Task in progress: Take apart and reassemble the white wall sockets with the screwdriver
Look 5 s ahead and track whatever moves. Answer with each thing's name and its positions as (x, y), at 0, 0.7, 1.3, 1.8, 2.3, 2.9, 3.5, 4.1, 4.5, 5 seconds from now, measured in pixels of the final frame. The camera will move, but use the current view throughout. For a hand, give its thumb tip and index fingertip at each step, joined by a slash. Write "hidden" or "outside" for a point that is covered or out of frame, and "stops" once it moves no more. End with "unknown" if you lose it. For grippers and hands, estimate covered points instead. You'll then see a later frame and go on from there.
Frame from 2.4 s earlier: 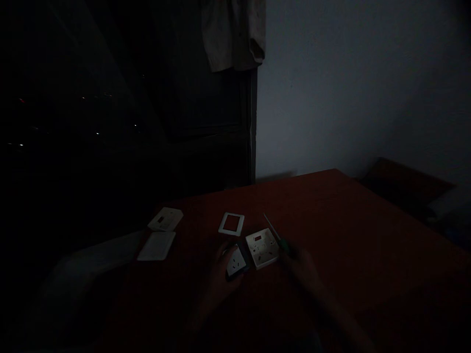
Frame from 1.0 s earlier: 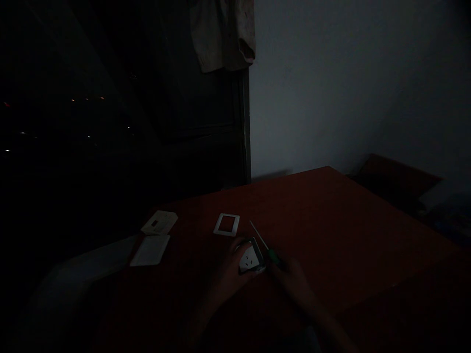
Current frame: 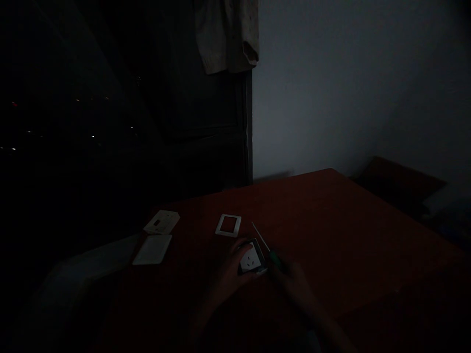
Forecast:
left hand: (254, 275)/(255, 246) (210, 260)/(212, 246) (187, 263)/(183, 254) (194, 266)/(191, 258) unknown

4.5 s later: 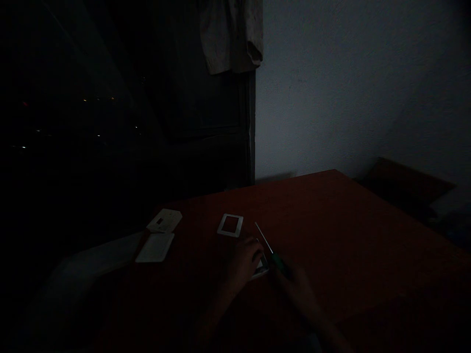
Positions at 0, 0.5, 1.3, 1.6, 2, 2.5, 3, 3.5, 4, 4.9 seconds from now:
white socket module with dark rim: (259, 265) (257, 263) (251, 258) stops
green-handled screwdriver: (275, 257) (276, 257) (289, 219) (284, 229) (278, 234) (277, 238) stops
left hand: (260, 254)/(266, 256) (255, 256)/(262, 249) (251, 276)/(251, 248) stops
right hand: (274, 266)/(269, 264) (273, 266)/(270, 264) (306, 228)/(305, 209) (289, 220)/(291, 213) (279, 226)/(282, 222) (280, 229)/(282, 223) (281, 229)/(283, 224) (279, 230)/(282, 224) (279, 232)/(281, 226) (279, 234)/(281, 228)

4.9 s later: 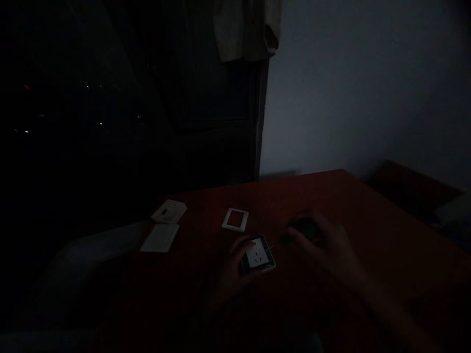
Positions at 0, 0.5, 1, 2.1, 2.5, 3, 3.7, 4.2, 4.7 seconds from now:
green-handled screwdriver: (288, 236) (286, 236) (283, 236) (283, 236) (283, 234) (281, 234) (283, 230) stops
right hand: (291, 231)/(292, 225) (289, 229)/(292, 223) (284, 232)/(286, 223) (284, 232)/(285, 225) (282, 233)/(283, 224) (281, 233)/(281, 224) (276, 235)/(277, 224) (278, 228)/(276, 211) (280, 228)/(271, 211)

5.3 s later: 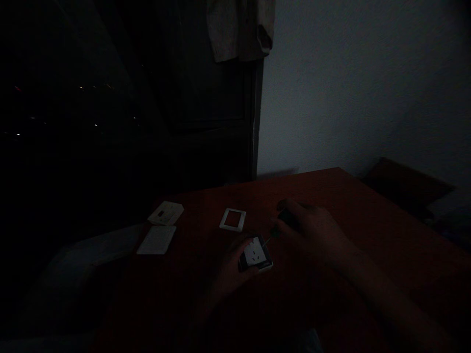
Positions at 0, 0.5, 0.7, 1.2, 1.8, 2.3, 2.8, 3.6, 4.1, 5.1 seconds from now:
green-handled screwdriver: (277, 229) (297, 222) (288, 220) (299, 263) (299, 266) hidden hidden hidden hidden hidden
left hand: (253, 270)/(256, 239) (251, 266)/(252, 234) (249, 267)/(251, 233) (249, 266)/(247, 232) (249, 267)/(250, 234) (249, 268)/(252, 236) (249, 271)/(252, 236) (251, 272)/(254, 237) (252, 271)/(257, 239) (254, 271)/(256, 242)
right hand: (277, 221)/(277, 212) (300, 210)/(294, 204) (290, 223)/(278, 218) (267, 250)/(256, 248) (267, 242)/(257, 233) (265, 243)/(260, 247) (265, 248)/(260, 248) (271, 241)/(264, 241) (270, 247)/(262, 249) (268, 247)/(263, 251)

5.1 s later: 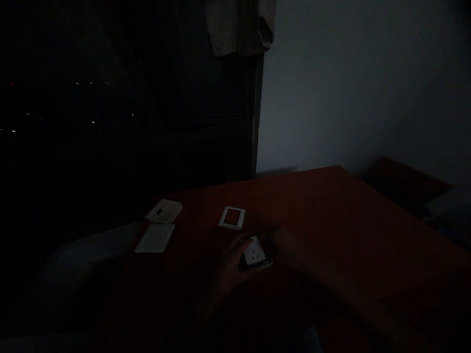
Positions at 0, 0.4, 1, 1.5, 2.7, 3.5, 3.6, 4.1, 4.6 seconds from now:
green-handled screwdriver: hidden hidden (285, 219) (280, 227) (274, 224) (272, 222) stops
right hand: (267, 246)/(262, 249) (268, 247)/(262, 249) (285, 227)/(276, 219) (281, 211)/(283, 213) (273, 227)/(268, 213) (267, 224)/(272, 218) (274, 230)/(269, 220) (268, 226)/(264, 216) (263, 222)/(266, 217)

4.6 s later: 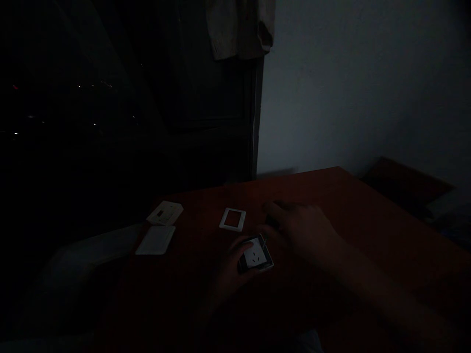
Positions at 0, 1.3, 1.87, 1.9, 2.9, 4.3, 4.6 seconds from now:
right hand: (265, 223)/(267, 218) (268, 222)/(265, 213) (270, 225)/(267, 219) (271, 227)/(266, 220) (269, 227)/(262, 217) (268, 225)/(260, 212) (274, 229)/(257, 214)

